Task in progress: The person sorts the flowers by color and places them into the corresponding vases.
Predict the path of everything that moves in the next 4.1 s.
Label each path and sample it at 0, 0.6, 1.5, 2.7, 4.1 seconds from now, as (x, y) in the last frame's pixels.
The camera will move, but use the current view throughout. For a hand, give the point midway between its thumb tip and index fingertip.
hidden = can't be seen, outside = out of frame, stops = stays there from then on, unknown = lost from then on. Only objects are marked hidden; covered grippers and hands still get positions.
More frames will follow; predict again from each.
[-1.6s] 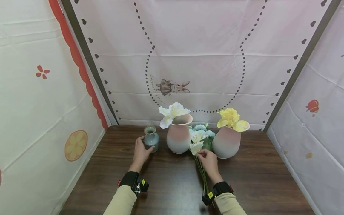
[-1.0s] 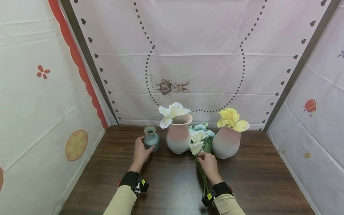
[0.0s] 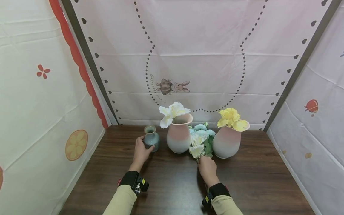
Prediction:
white artificial flower: (197, 150) (198, 149) (201, 144) (204, 121) (215, 77)
right hand: (193, 164) (195, 162) (192, 158) (194, 137) (198, 96)

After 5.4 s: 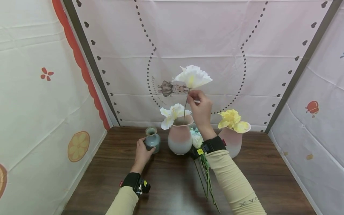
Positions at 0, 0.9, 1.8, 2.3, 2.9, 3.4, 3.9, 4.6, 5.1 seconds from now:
white artificial flower: (192, 78) (170, 121) stops
right hand: (181, 95) (188, 114) (190, 124) (193, 132) (195, 143) (195, 150) (194, 157) stops

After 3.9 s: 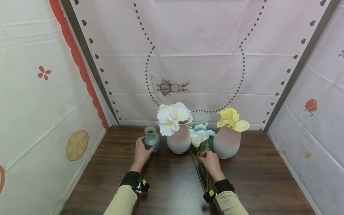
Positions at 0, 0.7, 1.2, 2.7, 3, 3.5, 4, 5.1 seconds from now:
white artificial flower: (198, 139) (198, 139) (198, 137) (203, 107) (207, 97) (221, 76) (234, 67) (215, 68)
right hand: (193, 156) (193, 160) (193, 158) (192, 130) (194, 120) (199, 102) (201, 92) (188, 90)

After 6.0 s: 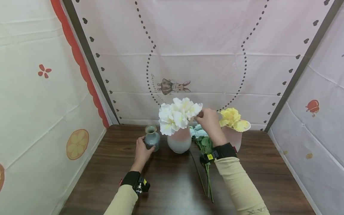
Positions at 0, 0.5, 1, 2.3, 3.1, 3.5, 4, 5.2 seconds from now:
yellow artificial flower: (196, 164) (196, 164) (196, 164) (196, 164) (196, 164) (195, 163) (195, 161) (197, 129)
right hand: (189, 118) (194, 127) (195, 133) (192, 154) (191, 161) (189, 164) (189, 165) (195, 159)

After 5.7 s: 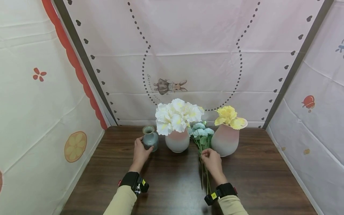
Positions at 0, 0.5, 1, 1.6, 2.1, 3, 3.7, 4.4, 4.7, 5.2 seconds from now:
yellow artificial flower: (199, 112) (199, 103) (202, 93) (211, 80) (225, 62) (278, 28) (312, 26) (297, 35) (292, 37) (285, 43)
right hand: (195, 154) (197, 146) (199, 139) (203, 131) (211, 121) (240, 101) (258, 97) (253, 99) (251, 100) (248, 103)

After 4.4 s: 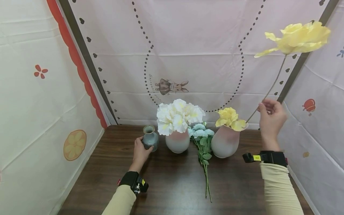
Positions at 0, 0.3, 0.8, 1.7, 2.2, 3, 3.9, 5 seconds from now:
yellow artificial flower: (300, 39) (295, 40) (287, 46) (249, 101) stops
right hand: (254, 101) (253, 102) (249, 105) (248, 110) (246, 110) (239, 111) (228, 116) (213, 140)

